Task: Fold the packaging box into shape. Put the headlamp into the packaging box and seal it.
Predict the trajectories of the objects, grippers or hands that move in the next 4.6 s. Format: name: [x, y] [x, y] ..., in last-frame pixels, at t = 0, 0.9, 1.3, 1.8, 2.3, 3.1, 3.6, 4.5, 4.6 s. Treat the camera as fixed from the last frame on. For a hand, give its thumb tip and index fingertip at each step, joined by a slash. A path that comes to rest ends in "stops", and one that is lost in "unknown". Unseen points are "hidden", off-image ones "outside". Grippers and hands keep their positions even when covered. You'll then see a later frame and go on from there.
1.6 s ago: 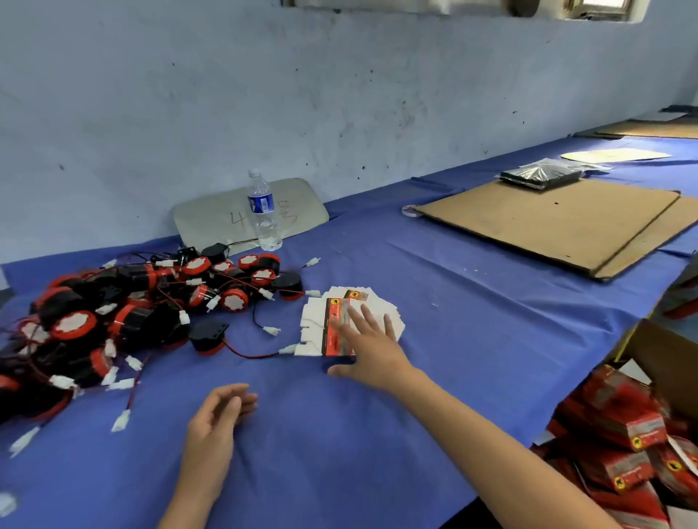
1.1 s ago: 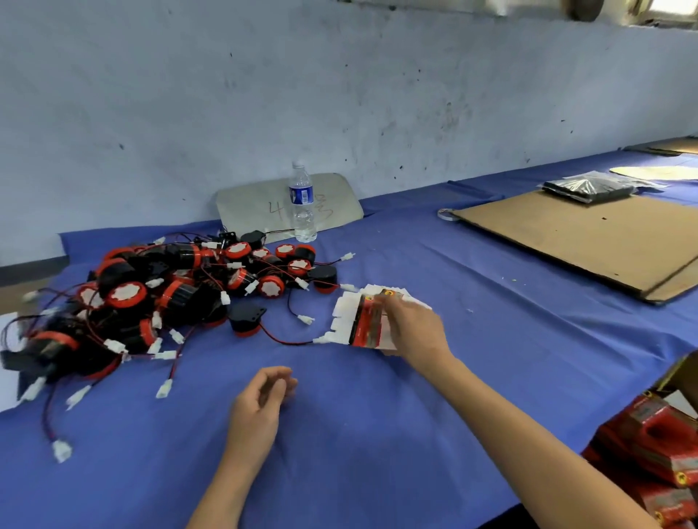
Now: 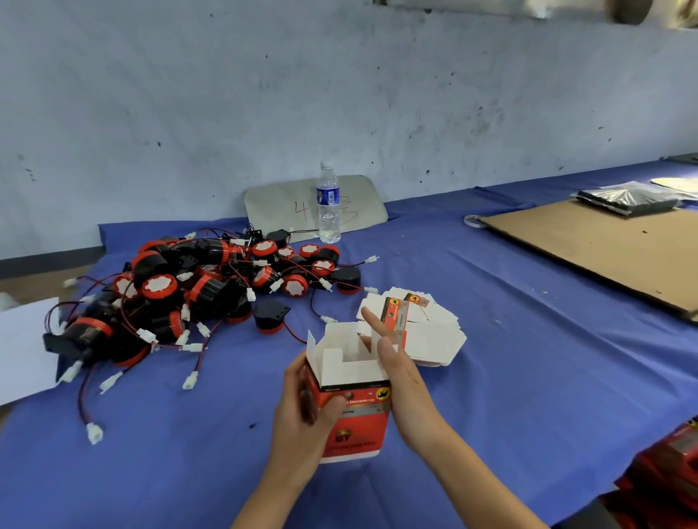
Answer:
red and white packaging box: [349, 401] [354, 412] [353, 417] [356, 417] [343, 393] [338, 389] [341, 387] [332, 380] [329, 378]
left hand: [347, 394]/[321, 349] [348, 398]/[335, 351] [345, 399]/[340, 384] [328, 393]/[335, 368] [370, 421]/[320, 346] [362, 421]/[314, 343] [365, 412]/[302, 335] [351, 409]/[319, 374] [349, 415]/[319, 375]
right hand: [368, 341]/[357, 309] [370, 375]/[362, 326] [357, 349]/[355, 383] [358, 391]/[338, 345] [341, 372]/[329, 366] [341, 370]/[323, 328] [340, 375]/[334, 346] [344, 352]/[319, 314] [364, 299]/[351, 281]

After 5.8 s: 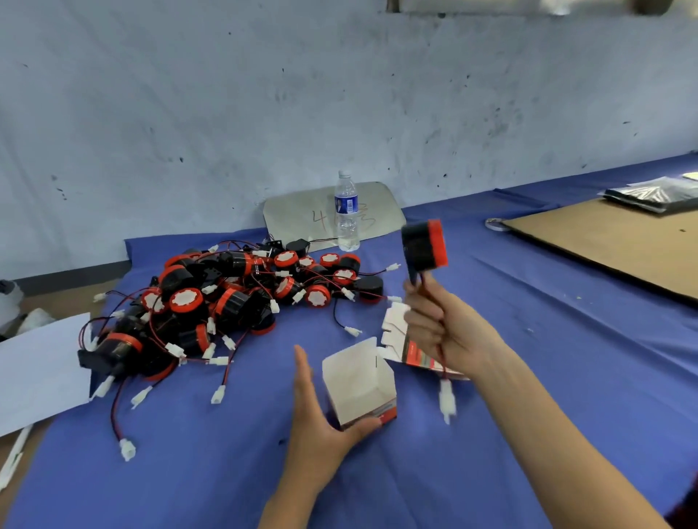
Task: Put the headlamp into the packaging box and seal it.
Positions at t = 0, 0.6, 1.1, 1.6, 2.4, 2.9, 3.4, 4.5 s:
red and white packaging box: [361, 390] [361, 390] [361, 390] [361, 390] [396, 378] [369, 392] [352, 374] [301, 368]
black and red headlamp with wire: [424, 245] [336, 393] [356, 401] [245, 380] [325, 396] stops
left hand: [386, 419]/[304, 339] [369, 402]/[316, 364] [388, 420]/[333, 360] [249, 372]/[270, 359] [325, 395]/[293, 358] [351, 387]/[350, 351] [338, 383]/[344, 359] [309, 374]/[266, 352]
right hand: [413, 273]/[408, 292] [392, 348]/[390, 348] [348, 407]/[355, 367] [392, 364]/[423, 322] [411, 354]/[368, 365] [393, 360]/[355, 379] [319, 402]/[364, 338] [350, 400]/[366, 336]

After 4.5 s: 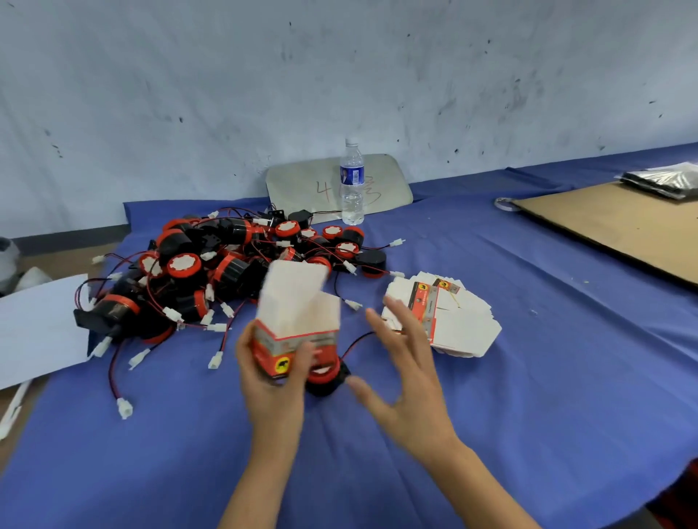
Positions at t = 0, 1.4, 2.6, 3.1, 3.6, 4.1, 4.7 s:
red and white packaging box: [297, 333] [363, 364] [355, 362] [347, 359] [336, 356] [329, 356] [329, 357]
black and red headlamp with wire: [325, 377] [354, 375] [345, 370] [338, 370] [335, 368] [330, 369] hidden
left hand: [306, 343]/[263, 319] [370, 391]/[347, 363] [360, 379]/[360, 380] [361, 386]/[367, 358] [364, 379]/[362, 352] [363, 377]/[358, 368] [355, 391]/[349, 382]
right hand: [346, 370]/[366, 307] [353, 373]/[360, 374] [385, 361]/[371, 349] [382, 359]/[370, 362] [365, 352]/[361, 354] [360, 352]/[351, 346] [354, 347]/[350, 346]

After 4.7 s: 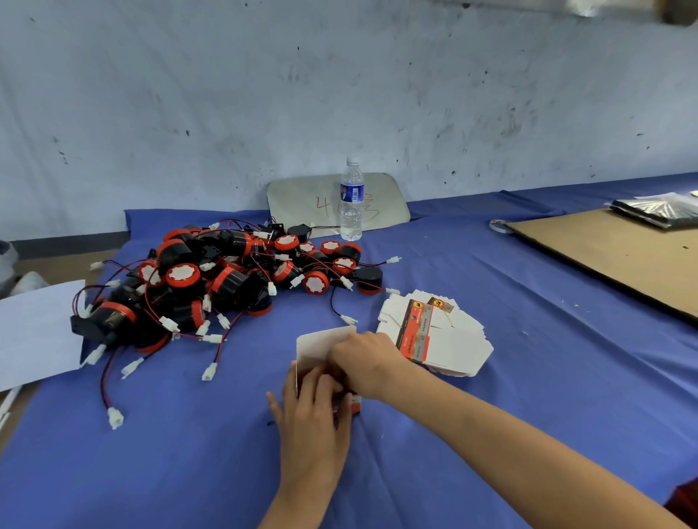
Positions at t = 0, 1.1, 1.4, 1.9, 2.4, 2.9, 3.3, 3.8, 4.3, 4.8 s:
red and white packaging box: [325, 373] [328, 377] [325, 372] [351, 384] [351, 383] [350, 383] [347, 385] [347, 385] [342, 395] [335, 393]
left hand: [348, 407]/[342, 399] [338, 390]/[317, 357] [327, 412]/[339, 373] [370, 411]/[360, 387] [371, 412]/[360, 389] [369, 412]/[360, 386] [365, 409]/[357, 384] [367, 410]/[360, 385] [365, 408]/[346, 386] [323, 394]/[328, 371]
right hand: [348, 363]/[344, 362] [348, 384]/[336, 371] [349, 387]/[337, 375] [352, 321]/[353, 353] [351, 319]/[359, 335] [339, 318]/[355, 350] [334, 332]/[327, 338] [339, 337]/[332, 338] [342, 365]/[328, 352] [332, 385]/[316, 369]

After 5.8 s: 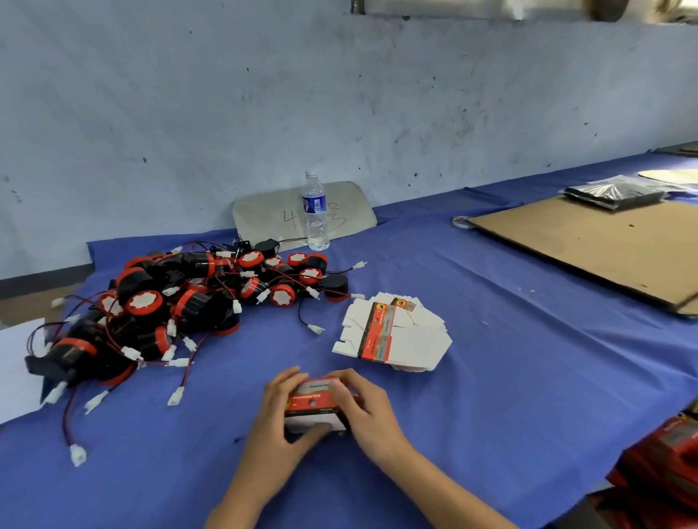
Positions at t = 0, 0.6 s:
left hand: [327, 425]/[312, 377] [347, 432]/[323, 385]
right hand: [324, 383]/[320, 380] [328, 400]/[333, 380]

